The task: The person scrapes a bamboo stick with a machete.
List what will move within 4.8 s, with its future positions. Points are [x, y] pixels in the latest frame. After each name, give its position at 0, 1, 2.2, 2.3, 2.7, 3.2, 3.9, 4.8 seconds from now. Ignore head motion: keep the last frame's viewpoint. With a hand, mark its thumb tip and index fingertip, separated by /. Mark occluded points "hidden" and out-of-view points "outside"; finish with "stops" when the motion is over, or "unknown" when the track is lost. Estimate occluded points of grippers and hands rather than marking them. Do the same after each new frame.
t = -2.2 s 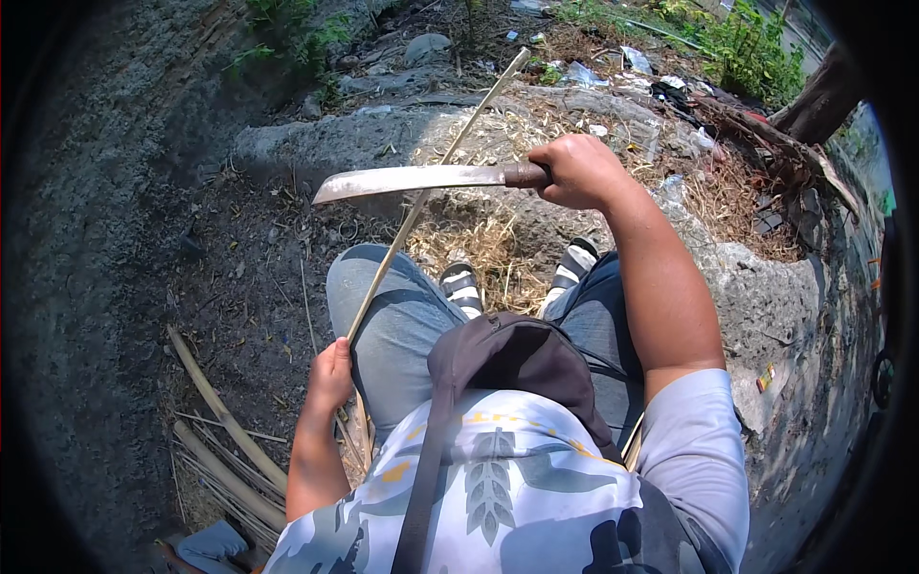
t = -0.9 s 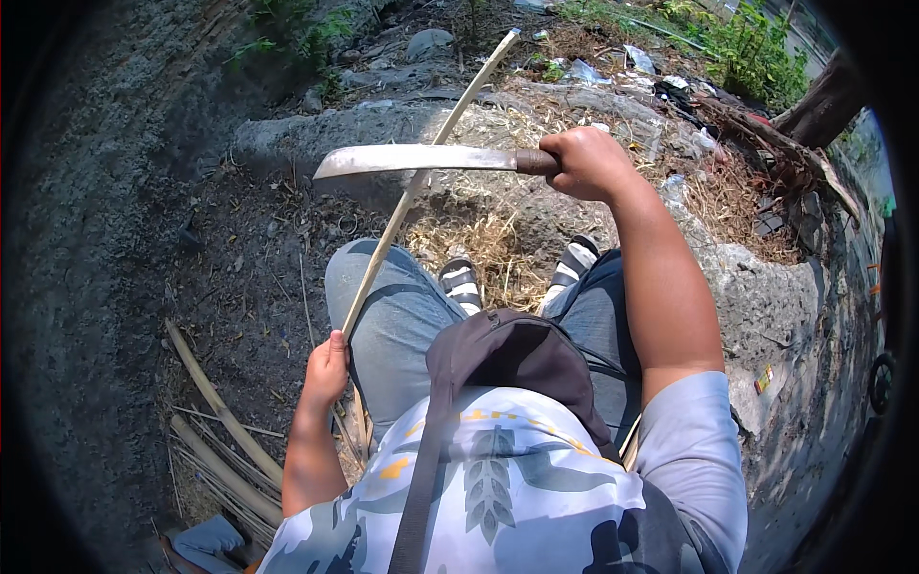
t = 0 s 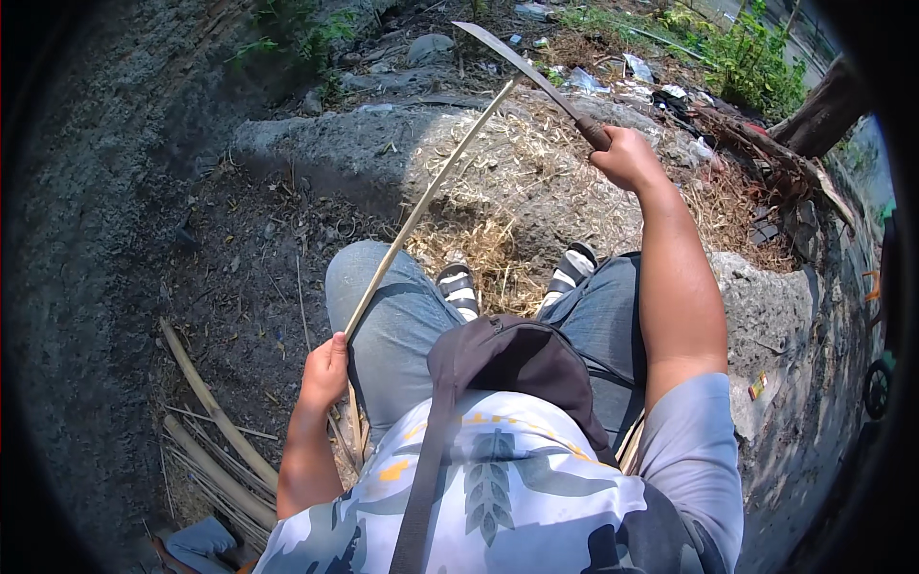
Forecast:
machete with wooden handle: [540, 80] [458, 141] [420, 199] [424, 200] [419, 195] [457, 136] [444, 152] [455, 138]
right hand: [597, 158]/[596, 147] [549, 190]/[544, 180] [533, 211]/[529, 197] [535, 208]/[532, 195] [532, 206]/[525, 195] [557, 179]/[551, 167] [542, 187]/[540, 174] [539, 189]/[544, 175]

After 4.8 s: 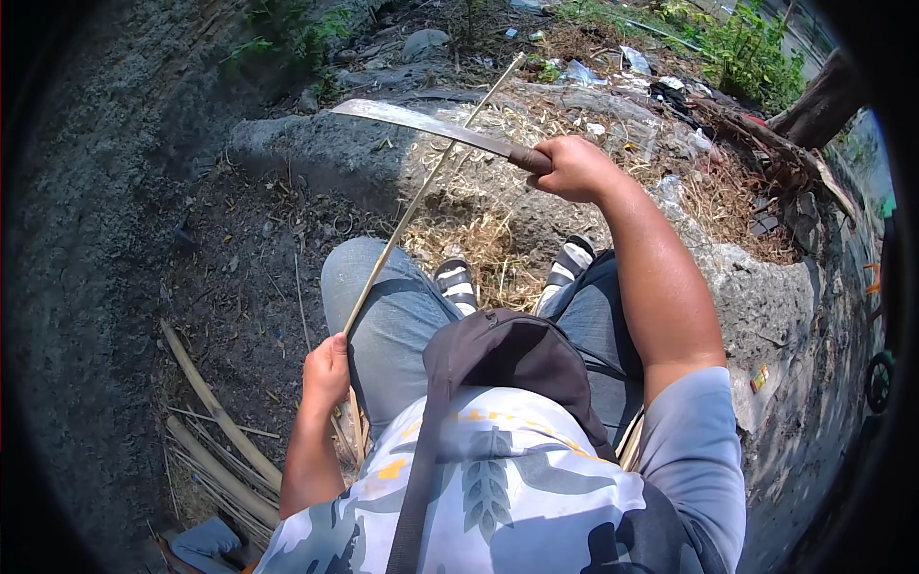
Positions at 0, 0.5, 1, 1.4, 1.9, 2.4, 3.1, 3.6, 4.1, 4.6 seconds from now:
machete with wooden handle: [451, 132] [444, 134] [422, 162] [454, 134] [461, 126] [456, 144] [502, 93] [429, 166] [415, 202] [431, 140]
right hand: [536, 183]/[541, 169] [531, 189]/[535, 173] [515, 201]/[522, 183] [533, 184]/[542, 169] [539, 176]/[548, 162] [548, 186]/[555, 167] [570, 162]/[572, 150] [539, 185]/[535, 172] [529, 194]/[522, 185] [533, 188]/[527, 178]

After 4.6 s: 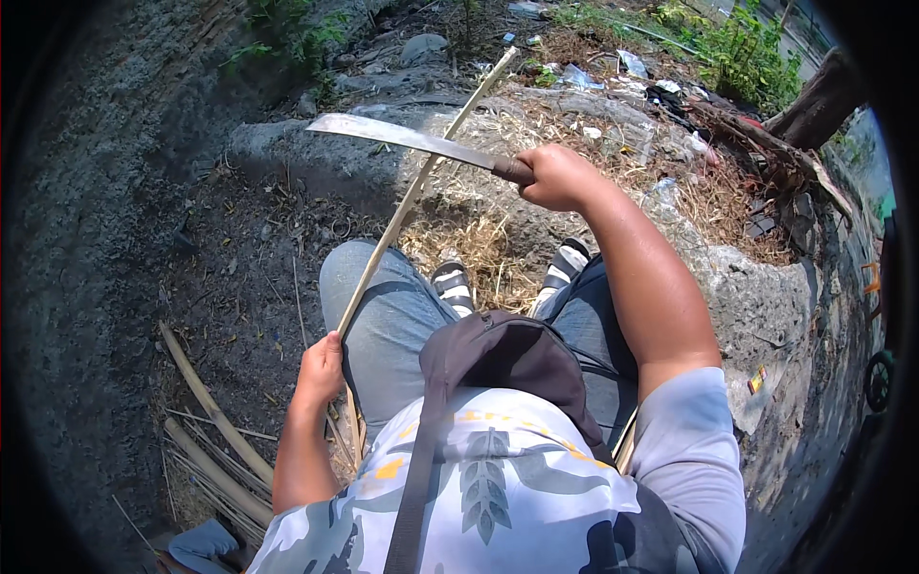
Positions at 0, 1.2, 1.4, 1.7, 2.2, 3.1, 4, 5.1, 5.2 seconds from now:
machete with wooden handle: [429, 143] [499, 104] [452, 137] [462, 125] [515, 89] [523, 99] [461, 160] [458, 167] [478, 140]
thin bamboo stick: [405, 205] [421, 221] [420, 214] [418, 210] [424, 213] [426, 215] [419, 207] stops
right hand: [529, 192]/[524, 181] [569, 167]/[569, 157] [547, 182]/[542, 171] [563, 171]/[558, 161] [582, 156]/[583, 146] [599, 163]/[595, 150] [574, 183]/[567, 173] [566, 189]/[562, 176] [581, 177]/[580, 165]

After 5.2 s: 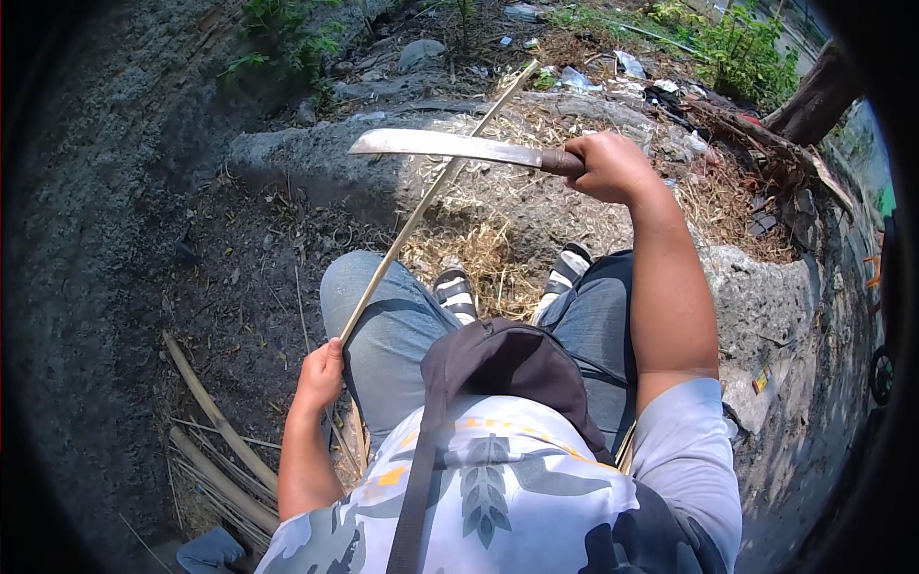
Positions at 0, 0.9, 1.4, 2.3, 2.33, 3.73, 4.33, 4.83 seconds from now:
machete with wooden handle: [472, 148] [455, 167] [573, 79] [518, 88] [509, 96] [477, 145] [436, 157] [438, 174]
thin bamboo stick: [418, 214] [416, 210] [415, 205] [392, 215] [391, 217] [401, 256] [412, 204] [414, 213]
right hand: [578, 182]/[576, 169] [566, 190]/[561, 179] [602, 155]/[610, 150] [576, 166]/[583, 158] [572, 168]/[580, 160] [548, 195]/[553, 181] [530, 193]/[537, 181] [527, 204]/[530, 186]

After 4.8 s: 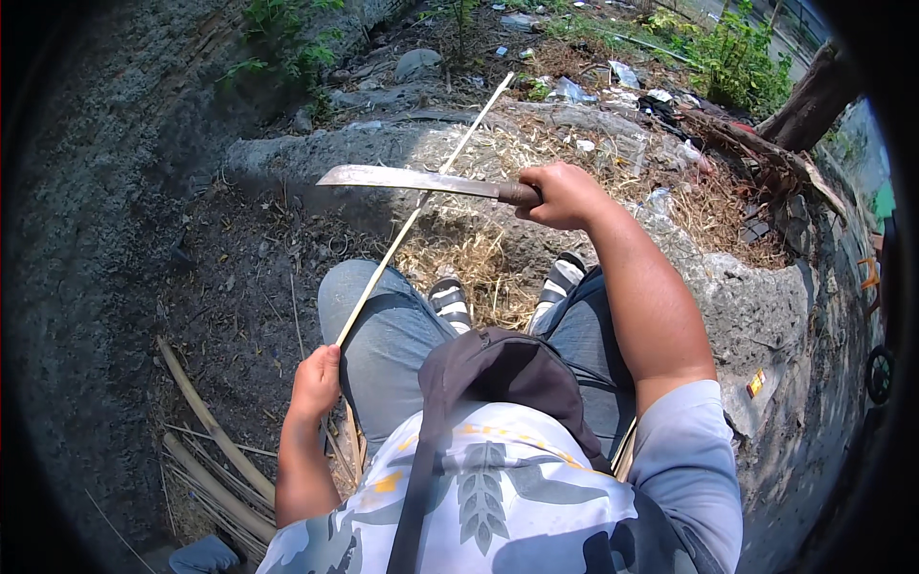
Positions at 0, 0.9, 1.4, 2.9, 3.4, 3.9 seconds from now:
machete with wooden handle: [435, 182] [479, 115] [422, 194] [416, 174] [417, 221] [451, 157]
thin bamboo stick: [411, 221] [410, 220] [406, 216] [392, 196] [404, 210] [402, 212]
right hand: [523, 213]/[526, 194] [549, 174]/[551, 165] [515, 209]/[525, 192] [524, 197]/[523, 187] [518, 227]/[516, 212] [533, 203]/[540, 190]

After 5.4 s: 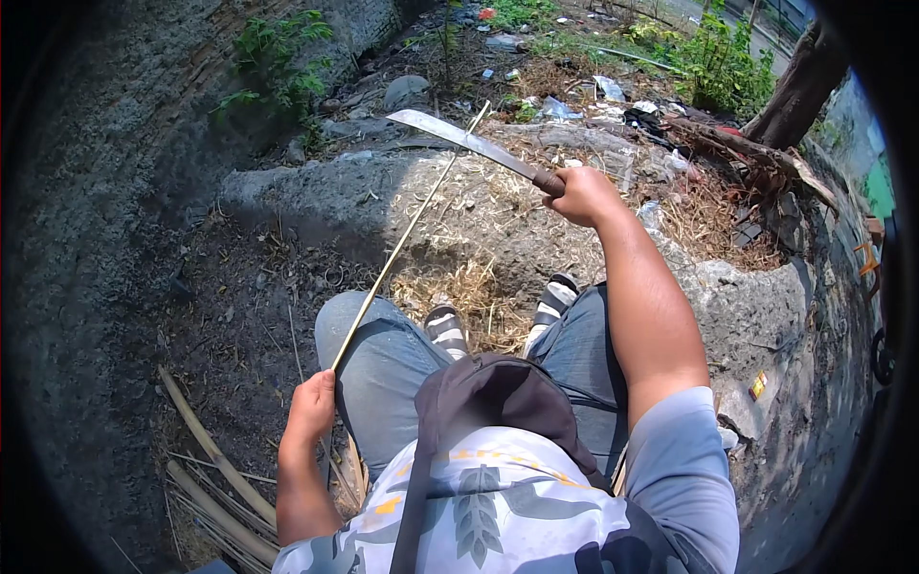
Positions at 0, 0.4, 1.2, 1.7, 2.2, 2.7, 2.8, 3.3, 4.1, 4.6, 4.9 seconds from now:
machete with wooden handle: [485, 148] [425, 216] [464, 155] [485, 135] [482, 136] [455, 164] [503, 127] [496, 120] [498, 118] [425, 201] [477, 129]
right hand: [547, 200]/[555, 190] [517, 234]/[519, 219] [539, 204]/[547, 192] [544, 196]/[553, 184] [539, 200]/[548, 189] [537, 206]/[543, 194] [551, 193]/[562, 184] [542, 190]/[554, 181] [539, 190]/[556, 186] [521, 218]/[528, 204] [538, 195]/[549, 185]

